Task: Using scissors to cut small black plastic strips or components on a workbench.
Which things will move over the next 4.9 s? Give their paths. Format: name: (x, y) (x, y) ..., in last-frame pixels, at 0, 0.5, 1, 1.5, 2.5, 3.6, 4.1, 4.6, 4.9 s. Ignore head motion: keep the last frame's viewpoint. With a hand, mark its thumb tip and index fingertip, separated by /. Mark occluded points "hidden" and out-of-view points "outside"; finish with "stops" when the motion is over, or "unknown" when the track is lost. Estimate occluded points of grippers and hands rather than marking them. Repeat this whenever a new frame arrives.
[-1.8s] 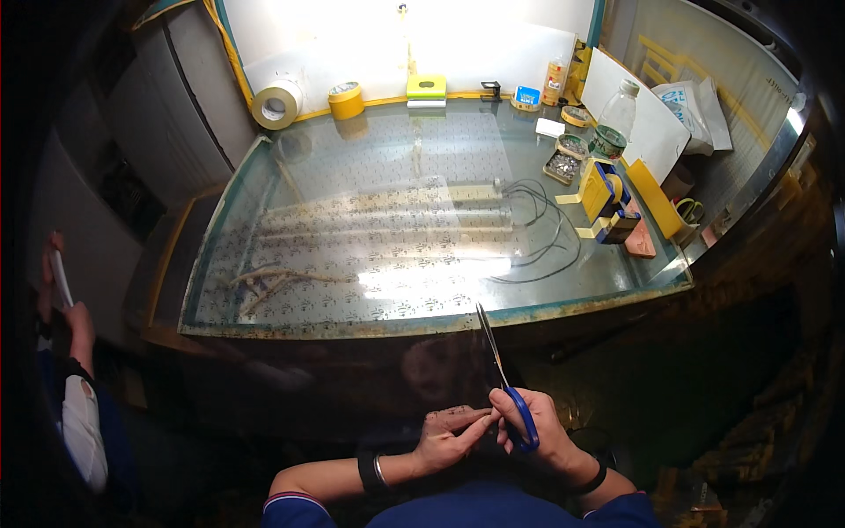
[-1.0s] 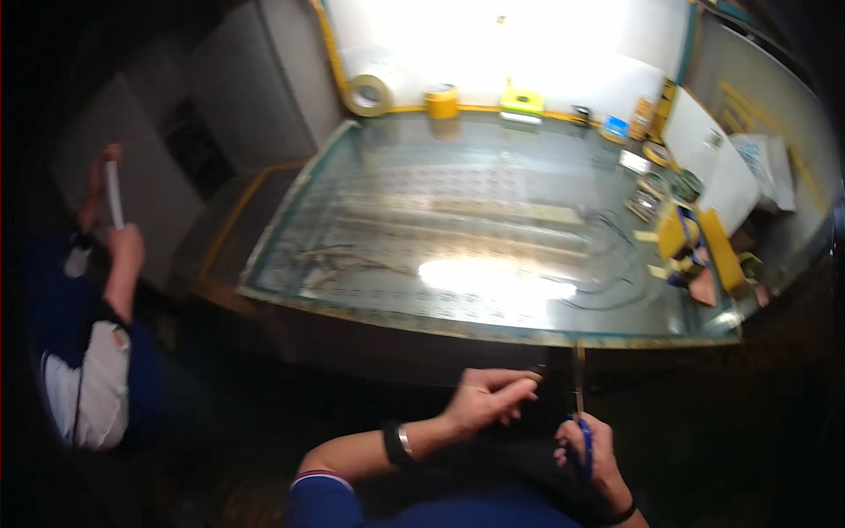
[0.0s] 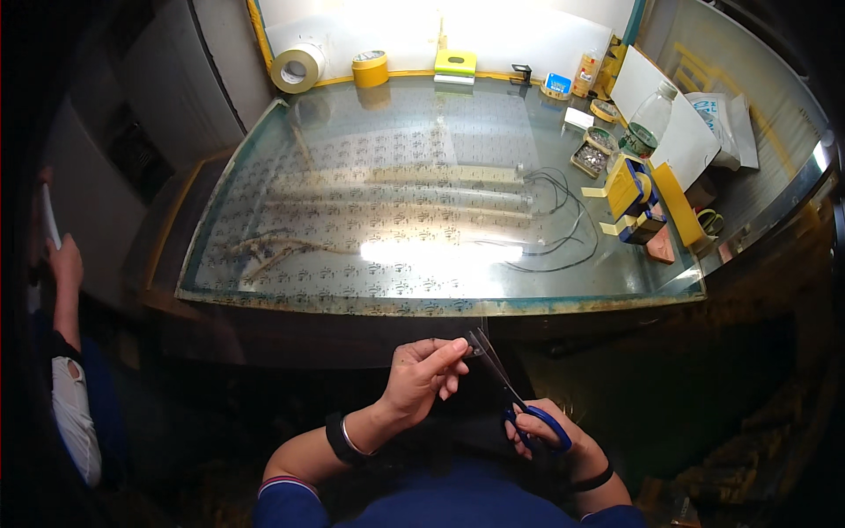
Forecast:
blue-handled scissors: (512, 393) (510, 401) (506, 405) (505, 405) (506, 395) (508, 386) (508, 380) (509, 369) (507, 366)
transparent printed film sheet: (357, 251) (362, 249) (364, 256) (362, 259) (362, 271) (376, 277) (378, 283) (375, 275) (368, 273)
left hand: (458, 342)/(465, 353) (468, 344)/(472, 353) (476, 350)/(478, 357) (478, 359)/(480, 365) (487, 380)/(488, 387) (495, 400)/(496, 409) (497, 408)/(495, 419) stops
right hand: (512, 419)/(514, 436) (496, 420)/(504, 438) (489, 421)/(509, 434) (489, 418)/(510, 434) (490, 412)/(510, 426) (495, 407)/(512, 411) (493, 396)/(508, 407) (492, 382)/(510, 396) (492, 379)/(509, 396)

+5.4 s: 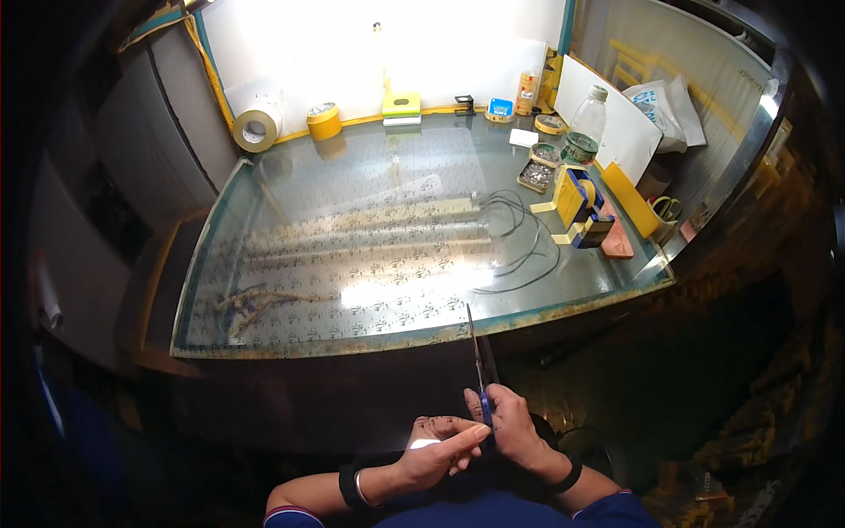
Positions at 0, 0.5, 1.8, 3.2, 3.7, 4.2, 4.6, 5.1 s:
blue-handled scissors: (481, 383) (496, 418) (466, 278) (506, 343) (506, 401) (499, 403) (492, 407) (489, 414)
transparent printed film sheet: (343, 317) (335, 297) (273, 333) (322, 290) (342, 284) (332, 277) (338, 277) (341, 282)
left hand: (480, 430)/(484, 434) (440, 399)/(452, 409) (186, 322)/(215, 287) (438, 375)/(451, 378) (434, 352)/(443, 353) (457, 357)/(463, 351) (460, 364)/(466, 357) (463, 367)/(470, 362)
right hand: (467, 396)/(489, 408) (485, 438)/(502, 449) (448, 307)/(464, 297) (473, 353)/(486, 356) (511, 423)/(489, 432) (523, 402)/(489, 451) (505, 412)/(484, 451) (479, 427)/(481, 448)

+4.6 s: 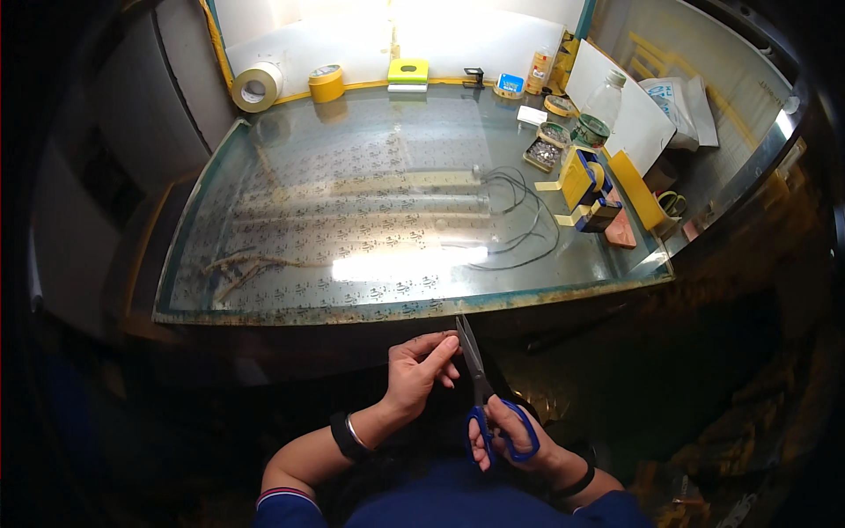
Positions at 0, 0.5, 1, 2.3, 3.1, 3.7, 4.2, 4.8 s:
transparent printed film sheet: (330, 242) (333, 247) (331, 250) (332, 282) (332, 290) (336, 291) (320, 268) (309, 266)
left hand: (452, 341)/(459, 335) (455, 345)/(463, 340) (456, 356)/(464, 351) (465, 399)/(473, 391) (465, 410)/(469, 411) (466, 418)/(474, 415) (432, 363)/(440, 362) (418, 352)/(427, 362)
right hand: (497, 396)/(472, 435) (468, 410)/(469, 432) (469, 407)/(476, 429) (471, 400)/(467, 417) (470, 395)/(473, 416) (472, 387)/(473, 414) (479, 415)/(493, 429) (485, 421)/(494, 432)

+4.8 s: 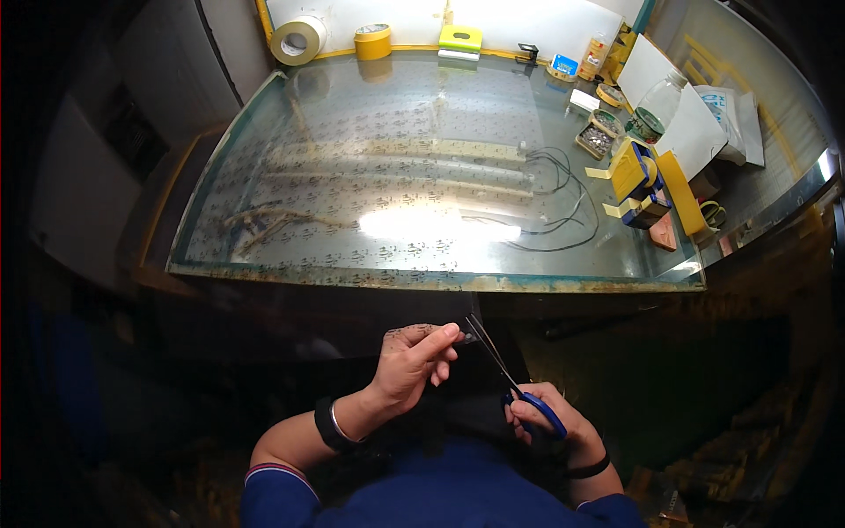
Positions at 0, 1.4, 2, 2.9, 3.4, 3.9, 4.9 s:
blue-handled scissors: (515, 387) hidden (500, 382) (503, 372) (503, 368) (505, 364) (506, 348)
transparent printed film sheet: (343, 224) (349, 225) (353, 235) (355, 247) (358, 251) stops
left hand: (450, 328)/(457, 339) (473, 336)/(475, 342) (479, 350)/(482, 357) (488, 370)/(493, 382) (492, 380)/(496, 393) (495, 388)/(497, 401) unknown

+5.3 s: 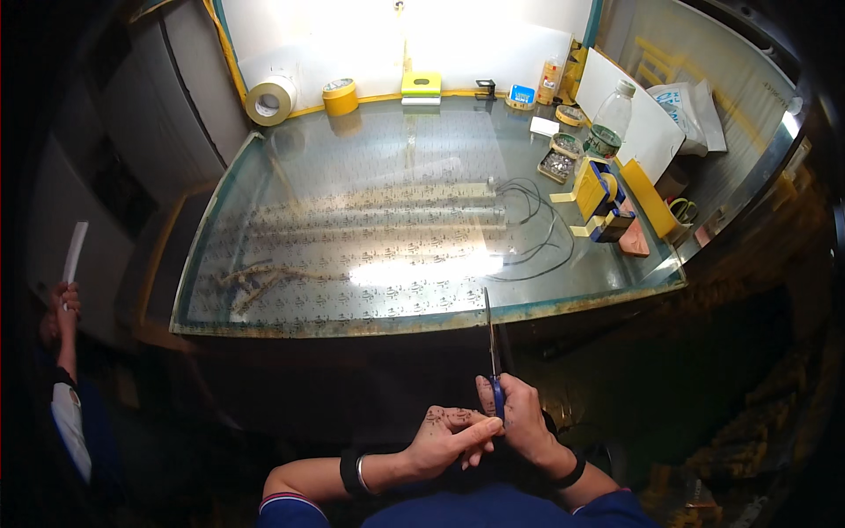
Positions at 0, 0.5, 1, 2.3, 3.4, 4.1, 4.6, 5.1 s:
blue-handled scissors: (494, 372) (564, 373) (585, 249) (577, 241) (570, 235) (582, 238) (574, 235) (574, 234)
transparent printed film sheet: (354, 301) (353, 278) (302, 293) (313, 288) (304, 292) (377, 270) (407, 185) (380, 189)
left hand: (493, 421)/(498, 434) (451, 378)/(464, 389) (357, 413)/(345, 383) (324, 392)/(313, 353) (315, 394)/(303, 357) (305, 378)/(310, 366) (330, 272)/(339, 272) (398, 284)/(370, 242)
right hand: (479, 386)/(496, 400) (543, 388)/(535, 401) (578, 237)/(573, 250) (570, 230)/(561, 239) (564, 231)/(557, 243) (572, 237)/(563, 258) (564, 236)/(556, 258) (565, 235)/(557, 256)

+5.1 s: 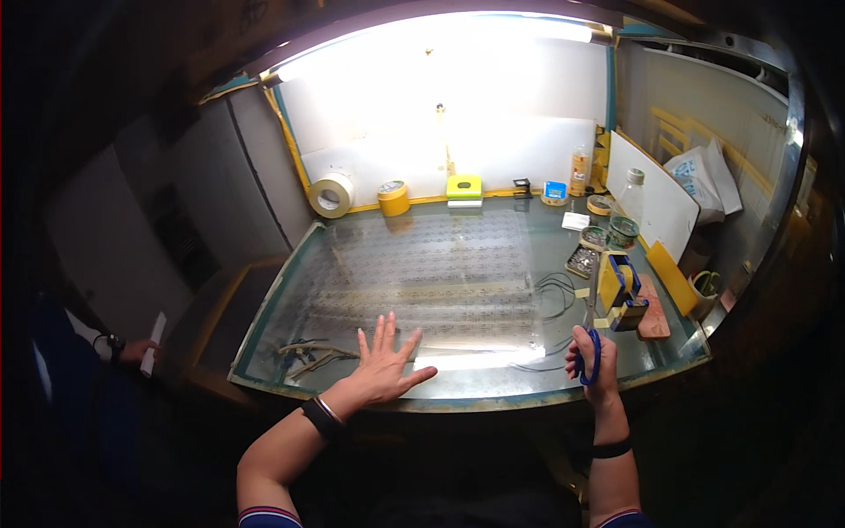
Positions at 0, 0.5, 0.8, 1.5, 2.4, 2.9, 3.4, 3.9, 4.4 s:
blue-handled scissors: (589, 327) (585, 336) (549, 365) (548, 350) (563, 331) (566, 329) (586, 335) (580, 338) (557, 335)
transparent printed film sheet: (422, 290) (421, 333) (434, 334) (404, 338) (205, 169) (405, 312) (371, 323) (359, 317) (359, 315)
transparent printed film sheet: hidden hidden (443, 355) (409, 360) (409, 360) hidden hidden hidden hidden
left hand: (434, 372)/(414, 335) (395, 436)/(389, 406) (385, 421)/(381, 409) (358, 422)/(355, 410) (69, 296)/(64, 274) (334, 390)/(339, 380) (364, 376)/(360, 364) (369, 370)/(367, 349) (363, 369)/(361, 348)
right hand: (580, 329)/(575, 348) (560, 339)/(571, 345) (539, 398)/(568, 379) (531, 383)/(545, 379) (546, 341)/(562, 349) (548, 340)/(563, 343) (572, 335)/(578, 332) (558, 339)/(575, 328) (540, 335)/(564, 325)

